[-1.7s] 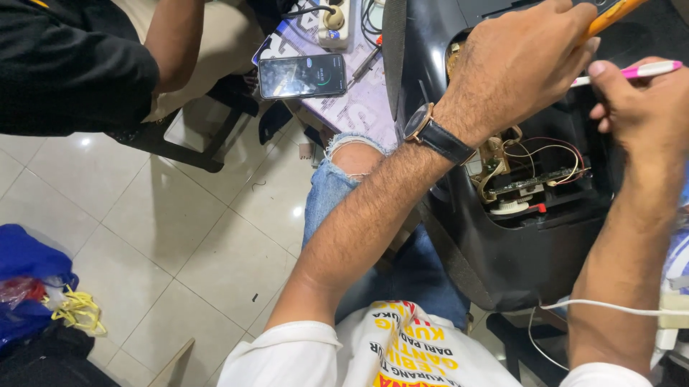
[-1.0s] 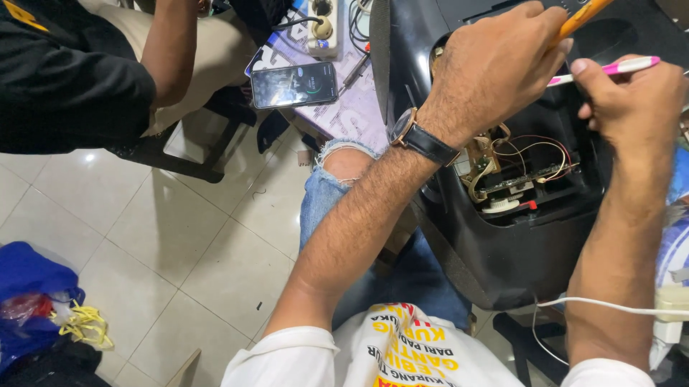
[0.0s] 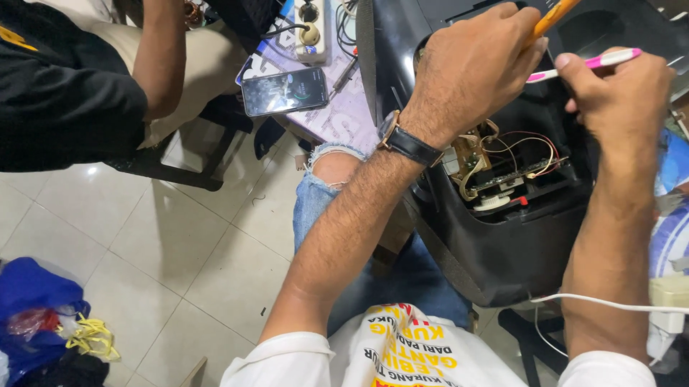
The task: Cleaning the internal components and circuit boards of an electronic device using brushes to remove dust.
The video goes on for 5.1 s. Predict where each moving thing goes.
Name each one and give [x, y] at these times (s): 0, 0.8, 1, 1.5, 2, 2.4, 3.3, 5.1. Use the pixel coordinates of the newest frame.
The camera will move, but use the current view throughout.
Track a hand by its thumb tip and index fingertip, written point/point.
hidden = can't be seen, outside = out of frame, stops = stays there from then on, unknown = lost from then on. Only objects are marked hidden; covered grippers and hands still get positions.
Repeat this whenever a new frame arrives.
pink and white toothbrush: [581, 66] [601, 57] [576, 65] [579, 137] [622, 200] [621, 154] [599, 25] [584, 86]
orange-handled paintbrush: [549, 19] outside [555, 4] [553, 10] [560, 9] [579, 0] outside outside
black boombox with exposed circuit boards: [495, 156] [495, 156] [495, 156] [495, 156] [495, 156] [480, 146] [490, 131] [490, 120]
left hand: [542, 41]/[517, 45] [539, 29]/[510, 34] [542, 30]/[511, 40] [555, 25]/[537, 12] [563, 29]/[541, 19] [565, 31]/[543, 30] outside outside
right hand: [554, 56]/[563, 92] [588, 48]/[606, 50] [566, 61]/[573, 57] [584, 134]/[580, 133] [630, 198]/[625, 193] [640, 158]/[634, 157] [557, 26]/[589, 16] [619, 74]/[601, 73]

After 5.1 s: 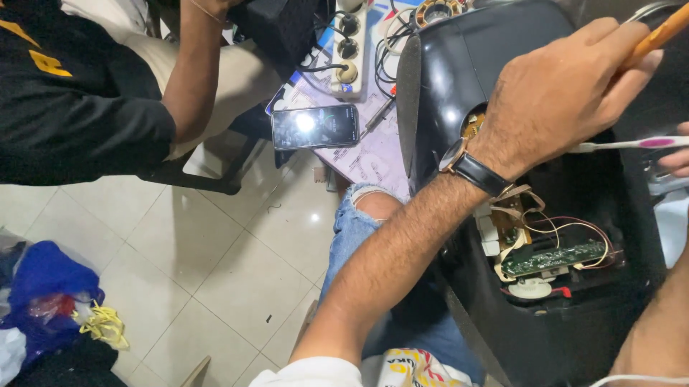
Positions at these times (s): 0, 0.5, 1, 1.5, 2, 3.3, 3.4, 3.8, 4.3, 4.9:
pink and white toothbrush: [635, 144] [656, 149] [649, 146] outside [655, 151] [608, 155] [604, 154] [584, 154] [609, 150] [610, 154]
orange-handled paintbrush: [652, 39] [650, 39] [638, 44] [632, 53] [628, 58] [629, 55] [631, 57] [634, 54] [633, 61] [628, 61]
left hand: [650, 64]/[633, 52] [646, 63]/[638, 40] [648, 61]/[612, 65] [647, 63]/[612, 69] [648, 67]/[617, 69] [643, 67]/[613, 66] [641, 69]/[613, 66] [641, 73]/[613, 71] [642, 73]/[624, 59] [638, 74]/[621, 60]
right hand: [677, 138]/[656, 133] [680, 131]/[652, 131] [655, 115]/outside outside outside/[671, 124] [629, 132]/[616, 140] [615, 135]/[606, 142] [592, 148]/[581, 148] [624, 130]/[614, 137] [629, 129]/[616, 140]

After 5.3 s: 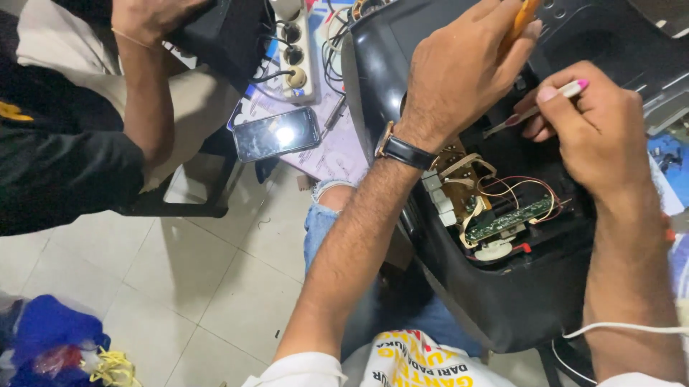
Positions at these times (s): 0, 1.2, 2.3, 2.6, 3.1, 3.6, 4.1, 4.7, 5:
pink and white toothbrush: [533, 110] [546, 110] [590, 147] [559, 175] [559, 153] [559, 129] [559, 131] [530, 128] [542, 144]
orange-handled paintbrush: [524, 17] [518, 22] [514, 34] [520, 21] [530, 4] [530, 7] [530, 7] [524, 19] [526, 19]
left hand: [532, 27]/[519, 19] [527, 28]/[501, 35] [525, 36]/[503, 46] [527, 31]/[506, 28] [528, 30]/[513, 31] [530, 32]/[519, 24] [530, 33]/[517, 25] [530, 32]/[524, 15] [530, 33]/[523, 13]
right hand: [546, 82]/[535, 94] [542, 78]/[551, 95] [635, 75]/[595, 100] [530, 98]/[532, 133] [524, 123]/[498, 116] [566, 78]/[556, 72] [568, 81]/[560, 73] [544, 87]/[537, 83] [544, 87]/[535, 82]

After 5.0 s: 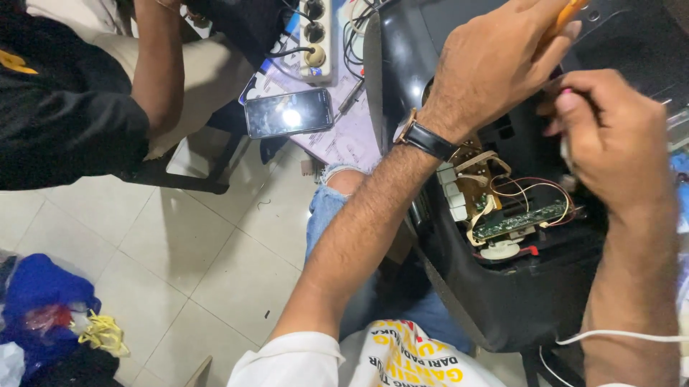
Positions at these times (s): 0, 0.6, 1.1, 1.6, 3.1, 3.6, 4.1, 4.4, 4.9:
pink and white toothbrush: [566, 147] [572, 114] [595, 95] [569, 94] [584, 96] [592, 98] [597, 90] [620, 90] [601, 91]
orange-handled paintbrush: [567, 14] [561, 21] [563, 16] [576, 4] [559, 51] [542, 83] [566, 67] [588, 64] [562, 64]
black boombox with exposed circuit boards: [501, 177] [497, 175] [499, 172] [500, 174] [528, 175] [511, 199] stops
left hand: [570, 30]/[565, 8] [571, 30]/[542, 30] [567, 28]/[554, 16] [570, 32]/[554, 24] [596, 62]/[541, 81] [584, 111]/[557, 107] [612, 91]/[591, 93] [611, 94]/[573, 99] [582, 95]/[559, 90]
right hand: [577, 88]/[566, 82] [606, 81]/[631, 78] [592, 80]/[597, 87] [577, 72]/[577, 84] [593, 70]/[590, 78] [613, 72]/[602, 87] [601, 70]/[601, 81] [623, 61]/[623, 74] [625, 60]/[628, 70]

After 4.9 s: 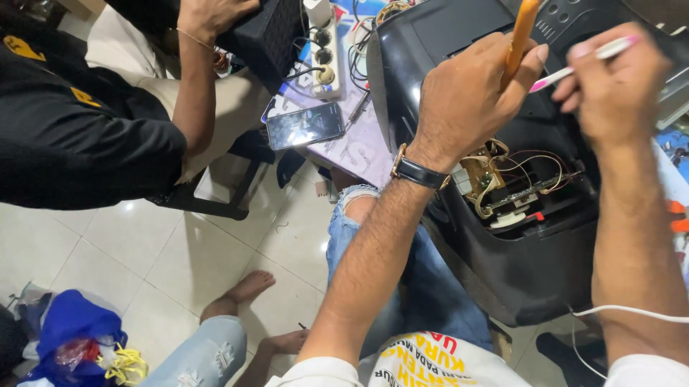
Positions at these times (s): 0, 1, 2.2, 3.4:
pink and white toothbrush: [571, 69] [560, 72] [609, 61] [588, 53]
orange-handled paintbrush: [520, 35] [530, 39] [509, 32] [572, 37]
left hand: [539, 54]/[525, 59] [545, 55]/[532, 59] [534, 43]/[523, 50] [578, 59]/[559, 65]
right hand: [585, 40]/[590, 48] [569, 48]/[573, 59] [620, 31]/[625, 45] [563, 61]/[571, 85]

